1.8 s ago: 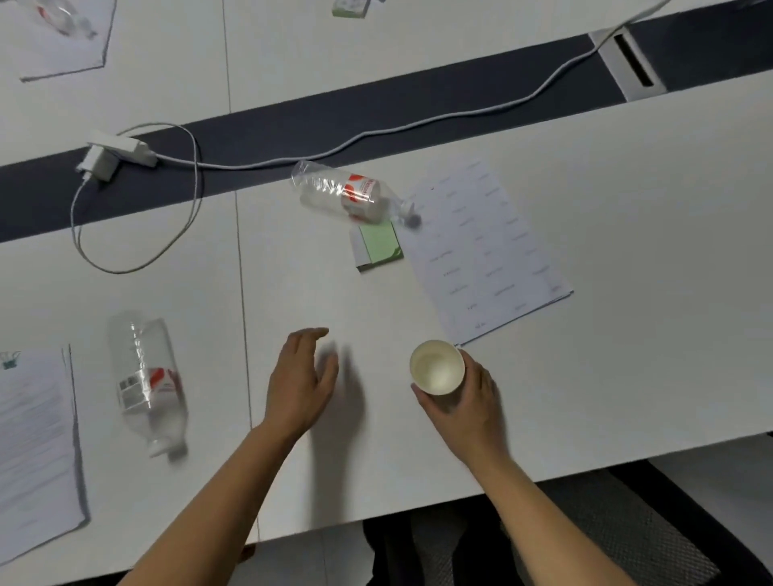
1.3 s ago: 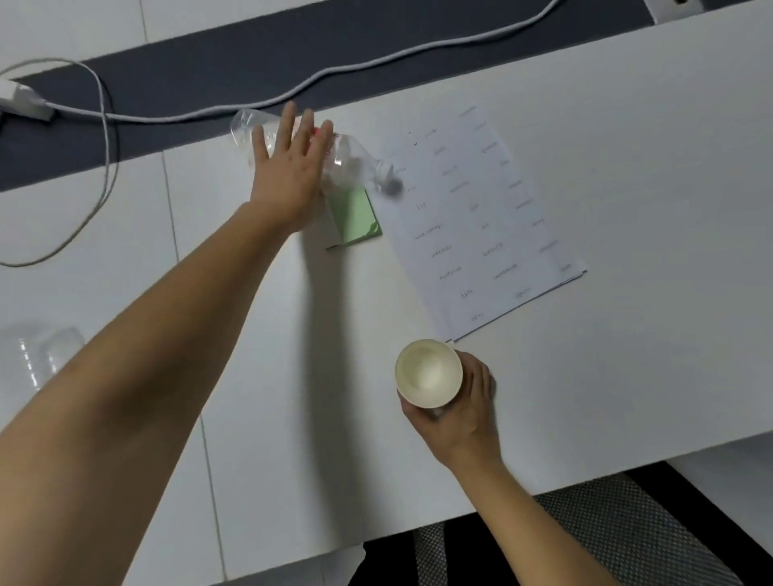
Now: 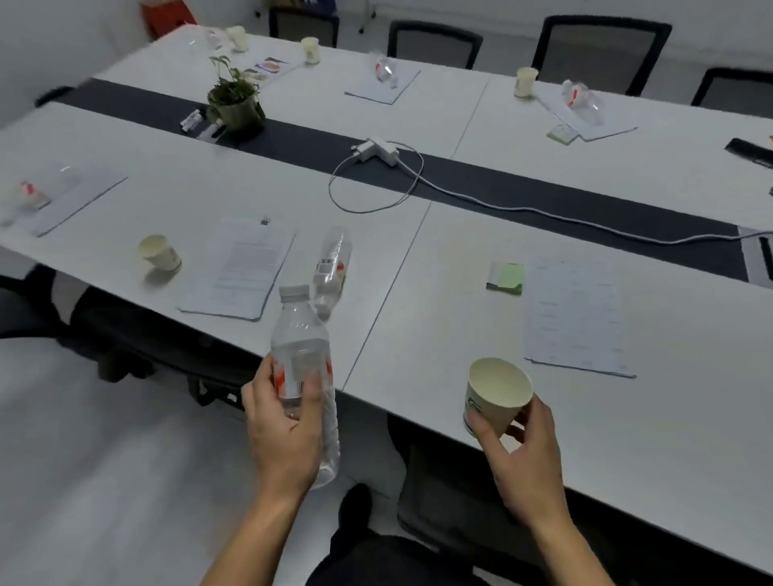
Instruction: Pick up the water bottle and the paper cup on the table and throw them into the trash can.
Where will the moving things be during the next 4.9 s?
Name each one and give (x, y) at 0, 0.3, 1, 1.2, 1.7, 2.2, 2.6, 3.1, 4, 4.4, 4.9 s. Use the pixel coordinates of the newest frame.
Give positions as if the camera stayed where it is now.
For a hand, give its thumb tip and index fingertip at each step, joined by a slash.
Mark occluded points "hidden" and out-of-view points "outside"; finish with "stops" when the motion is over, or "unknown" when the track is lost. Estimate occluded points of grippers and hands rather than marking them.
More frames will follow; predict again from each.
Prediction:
clear water bottle with red label: (303, 381) (172, 546) outside outside outside outside outside outside outside outside outside
white paper cup: (496, 396) (381, 455) outside outside outside outside outside outside outside outside (7, 29)
left hand: (315, 374)/(286, 350) (193, 529)/(147, 507) outside outside outside outside outside outside outside outside outside
right hand: (468, 419)/(505, 387) (364, 482)/(386, 428) outside outside outside outside outside outside outside outside (1, 29)/(20, 30)

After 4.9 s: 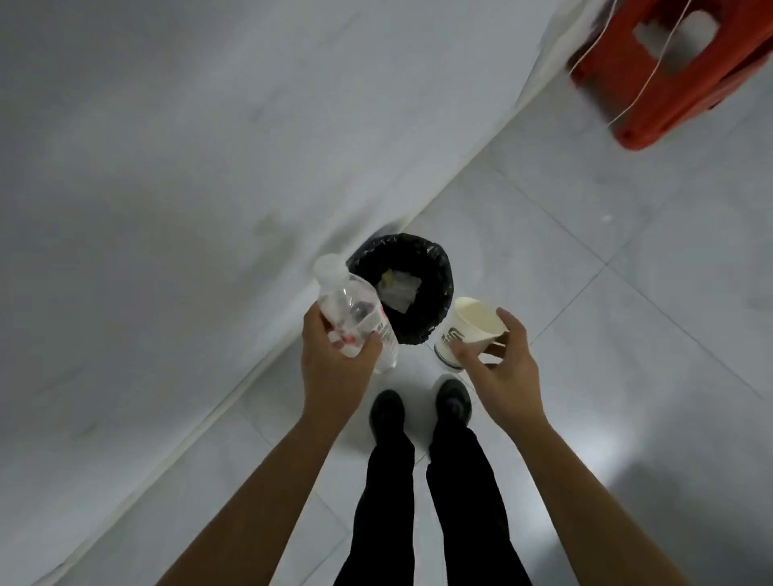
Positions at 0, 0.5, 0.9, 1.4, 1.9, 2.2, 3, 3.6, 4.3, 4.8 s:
clear water bottle with red label: (356, 317) (373, 294) (399, 292) (399, 292) hidden hidden hidden hidden hidden hidden
white paper cup: (469, 332) (420, 305) (419, 301) (419, 301) hidden hidden hidden hidden hidden hidden
left hand: (379, 329)/(340, 299) (387, 300)/(359, 296) (377, 327)/(366, 313) (311, 381)/(219, 206) outside unknown
right hand: (455, 340)/(497, 306) (416, 313)/(440, 295) (434, 320)/(444, 302) outside unknown

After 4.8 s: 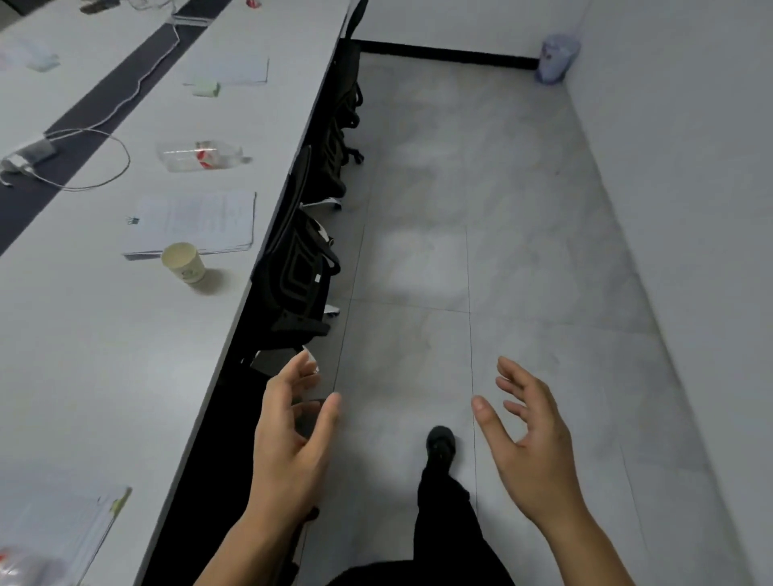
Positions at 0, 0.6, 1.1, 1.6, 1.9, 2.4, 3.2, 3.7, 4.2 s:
clear water bottle with red label: (202, 156) (202, 156) (202, 156) (196, 153) (167, 123) (200, 147) (413, 390) outside hidden
white paper cup: (184, 262) (184, 262) (184, 262) (193, 253) (166, 196) (220, 183) (555, 459) outside hidden
left hand: (333, 401)/(310, 355) (258, 188)/(226, 174) (198, 192)/(162, 205) (199, 228)/(174, 238) (172, 173)/(135, 185) (218, 149)/(195, 177) (520, 414)/(592, 496) unknown
right hand: (479, 404)/(497, 361) (317, 150)/(310, 132) (234, 131)/(226, 119) (224, 160)/(211, 139) (199, 123)/(184, 108) (209, 123)/(191, 116) (418, 386)/(391, 421) outside unknown

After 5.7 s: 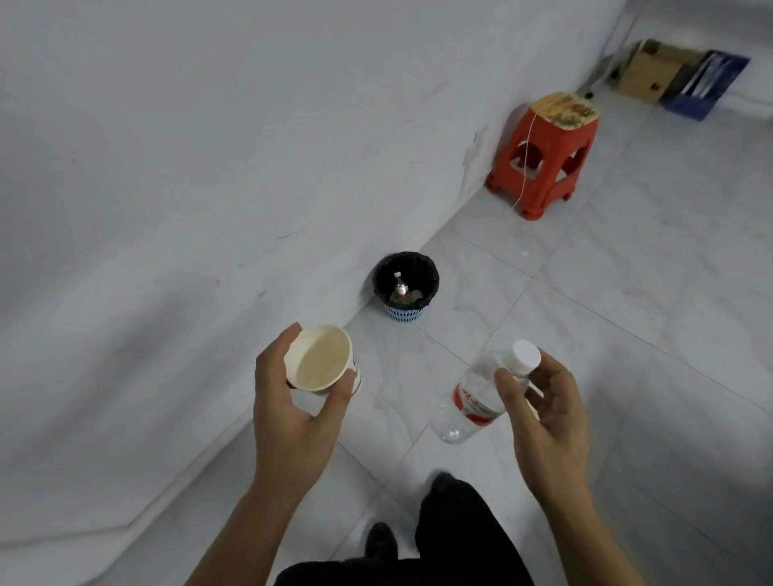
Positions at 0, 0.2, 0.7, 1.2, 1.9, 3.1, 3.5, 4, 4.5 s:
clear water bottle with red label: (483, 394) (469, 290) (451, 196) (425, 263) (422, 230) hidden hidden hidden hidden
white paper cup: (322, 361) (359, 266) (385, 198) (391, 275) (414, 237) hidden hidden hidden hidden
left hand: (352, 380)/(306, 330) (381, 272)/(346, 240) (396, 209)/(379, 182) (398, 277)/(384, 268) (398, 242)/(397, 243) (558, 178)/(580, 169) (633, 474)/(694, 476) outside unknown
right hand: (504, 380)/(519, 352) (486, 272)/(501, 258) (457, 188)/(466, 180) (432, 261)/(440, 268) (441, 239)/(437, 244) (592, 260)/(623, 271) outside outside unknown

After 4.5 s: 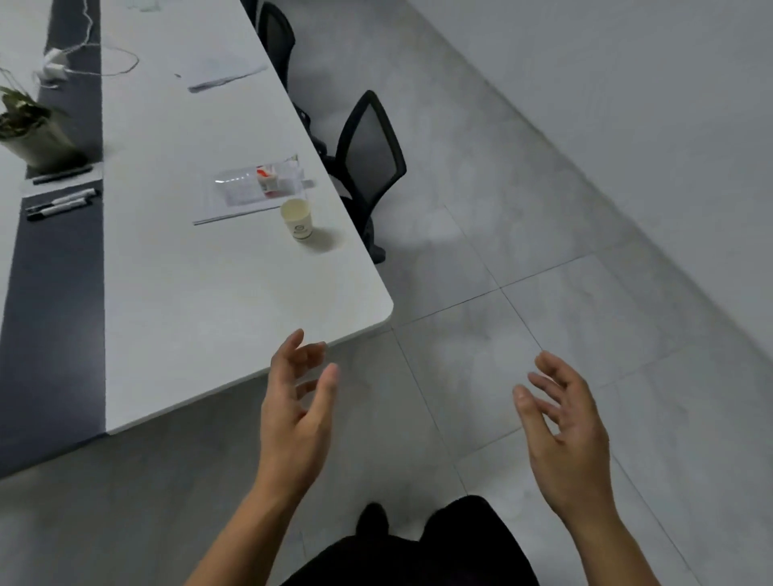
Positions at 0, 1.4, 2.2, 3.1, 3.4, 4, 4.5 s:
clear water bottle with red label: (258, 181) (258, 181) (292, 105) (459, 390) (417, 585) hidden hidden
white paper cup: (297, 217) (297, 217) (284, 132) (621, 449) outside hidden hidden
left hand: (331, 369)/(305, 330) (308, 179)/(260, 193) (290, 114)/(257, 129) (577, 407)/(663, 491) outside unknown
right hand: (519, 393)/(535, 356) (303, 148)/(292, 136) (287, 78)/(274, 69) (448, 354)/(420, 369) (398, 570)/outside unknown

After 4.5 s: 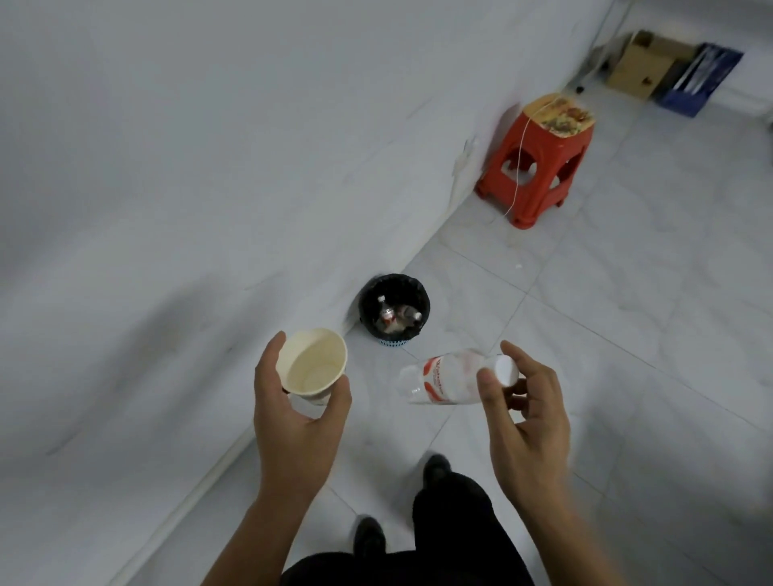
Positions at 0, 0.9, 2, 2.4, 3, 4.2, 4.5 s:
clear water bottle with red label: (454, 378) (421, 249) (408, 292) (408, 292) hidden hidden hidden
white paper cup: (312, 365) (384, 274) (382, 305) (382, 305) hidden hidden hidden
left hand: (348, 376)/(291, 328) (393, 282)/(376, 269) (395, 204)/(384, 200) (415, 122)/(407, 98) (559, 213)/(582, 179) outside outside
right hand: (487, 375)/(500, 345) (434, 254)/(439, 251) (438, 210)/(439, 211) (482, 146)/(500, 143) (624, 299)/(672, 312) outside outside

